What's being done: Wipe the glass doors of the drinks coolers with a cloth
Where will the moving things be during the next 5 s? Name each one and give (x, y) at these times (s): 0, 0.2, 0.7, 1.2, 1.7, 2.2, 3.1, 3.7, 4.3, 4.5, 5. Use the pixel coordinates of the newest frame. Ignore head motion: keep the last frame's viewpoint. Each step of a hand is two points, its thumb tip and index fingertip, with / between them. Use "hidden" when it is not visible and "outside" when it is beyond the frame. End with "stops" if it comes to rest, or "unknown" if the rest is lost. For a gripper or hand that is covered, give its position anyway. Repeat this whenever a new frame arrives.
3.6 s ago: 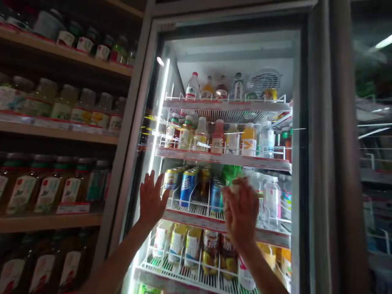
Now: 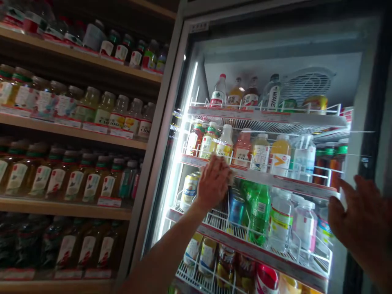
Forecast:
crumpled beige cloth: (220, 167) (190, 157) (207, 161) (216, 179) (218, 185) (220, 190) (239, 186) (195, 169) (185, 172) (216, 196) (212, 192)
left hand: (223, 179)/(228, 169) (201, 167)/(200, 156) (214, 172)/(216, 161) (220, 192)/(225, 180) (219, 197)/(225, 186) (221, 203)/(228, 194) (238, 198)/(244, 186) (206, 183)/(208, 171) (195, 183)/(195, 171) (214, 207)/(221, 198) (214, 204)/(220, 195)
right hand: (330, 198)/(336, 179) (330, 197)/(338, 179) (331, 196)/(339, 180) (332, 198)/(340, 181) (334, 199)/(341, 182) (334, 200)/(343, 183) (334, 208)/(343, 190) (334, 210)/(344, 191) (335, 210)/(344, 193) (336, 212)/(345, 193) (334, 218)/(346, 199)

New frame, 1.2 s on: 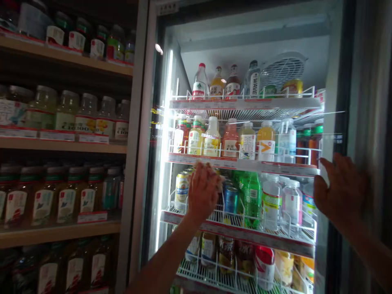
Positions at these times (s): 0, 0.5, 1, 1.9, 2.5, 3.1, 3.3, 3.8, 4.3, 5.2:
crumpled beige cloth: (207, 175) (209, 181) (212, 184) (230, 178) (184, 167) (173, 172) (208, 192) (204, 188) (223, 172) (234, 176)
left hand: (211, 187)/(216, 174) (211, 192)/(216, 180) (215, 198)/(220, 187) (230, 189)/(235, 177) (197, 180)/(198, 168) (186, 182)/(184, 169) (208, 203)/(214, 192) (208, 200)/(213, 190) (227, 183)/(232, 171) (236, 189)/(241, 178)
right hand: (314, 176)/(320, 159) (315, 176)/(320, 160) (316, 178)/(322, 161) (316, 185)/(322, 167) (317, 186)/(323, 168) (317, 187)/(324, 169) (318, 188)/(325, 170) (317, 194)/(325, 175) stops

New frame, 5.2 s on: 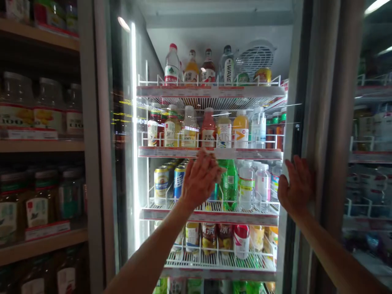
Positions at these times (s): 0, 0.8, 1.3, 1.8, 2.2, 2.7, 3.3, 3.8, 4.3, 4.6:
crumpled beige cloth: (209, 166) (195, 194) (188, 200) (195, 182) (205, 174) (228, 163) (200, 139) (186, 132) (148, 123) (196, 132)
left hand: (211, 177)/(216, 166) (193, 205)/(199, 194) (189, 214)/(196, 203) (195, 193)/(200, 182) (205, 187)/(210, 174) (233, 179)/(239, 167) (216, 155)/(217, 142) (202, 142)/(200, 128) (166, 130)/(162, 119) (194, 139)/(197, 128)
right hand: (280, 176)/(285, 160) (282, 178)/(286, 161) (281, 177)/(286, 161) (281, 179)/(286, 162) (283, 179)/(287, 163) (272, 182)/(279, 166) (272, 183)/(279, 167) (259, 172)/(264, 155) (246, 152)/(251, 134) (247, 154)/(251, 136)

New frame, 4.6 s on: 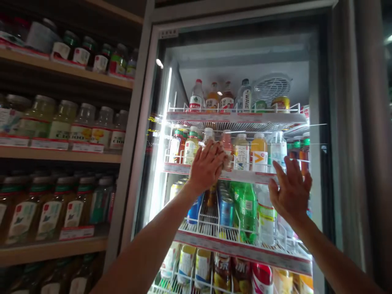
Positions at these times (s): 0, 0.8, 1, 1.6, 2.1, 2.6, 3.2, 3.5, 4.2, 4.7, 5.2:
crumpled beige cloth: (217, 154) (219, 146) (236, 158) (205, 149) (178, 159) (171, 168) (207, 191) (164, 176) (214, 211) (209, 205) (208, 197)
left hand: (214, 160)/(218, 149) (228, 159)/(230, 147) (238, 168)/(242, 155) (219, 161)/(219, 148) (195, 170)/(195, 158) (188, 178)/(186, 166) (209, 203)/(213, 190) (181, 188)/(181, 175) (213, 226)/(220, 214) (203, 213)/(210, 201) (206, 207)/(212, 195)
right hand: (268, 179)/(273, 162) (269, 180)/(273, 163) (270, 180)/(273, 163) (271, 182)/(273, 164) (271, 182)/(274, 164) (271, 182)/(273, 165) (272, 184)/(274, 167) (272, 187)/(274, 170) (273, 190)/(274, 173) (273, 193)/(274, 175) (273, 194)/(274, 176)

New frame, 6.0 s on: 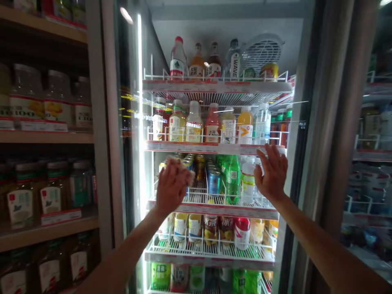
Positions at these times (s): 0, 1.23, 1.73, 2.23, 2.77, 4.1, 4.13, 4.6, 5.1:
crumpled beige cloth: (180, 172) (203, 157) (261, 128) (247, 173) (242, 184) (291, 150) (290, 149) (285, 162) (254, 194)
left hand: (182, 182)/(186, 170) (192, 173)/(184, 151) (186, 165)/(182, 149) (187, 170)/(183, 154) (188, 179)/(184, 164) (189, 184)/(182, 167) (189, 184)/(182, 167) unknown
right hand: (255, 166)/(257, 149) (194, 176)/(193, 159) (253, 140)/(258, 125) (246, 183)/(243, 170) (246, 196)/(242, 185) (267, 162)/(278, 146) (271, 160)/(288, 143) (261, 177)/(274, 162) (250, 204)/(253, 189)

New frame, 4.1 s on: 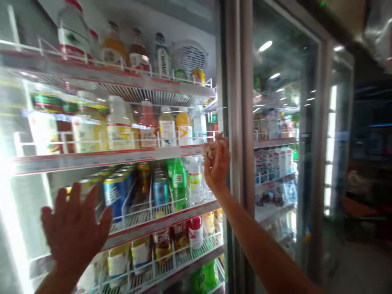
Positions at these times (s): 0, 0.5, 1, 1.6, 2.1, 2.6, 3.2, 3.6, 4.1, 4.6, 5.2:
crumpled beige cloth: (216, 148) (213, 160) (193, 196) (219, 177) (213, 160) (196, 155) (174, 149) (172, 138) (167, 133) (156, 131) (195, 112)
right hand: (203, 160)/(213, 143) (198, 177)/(204, 162) (191, 207)/(190, 192) (201, 192)/(204, 177) (198, 176)/(203, 160) unknown

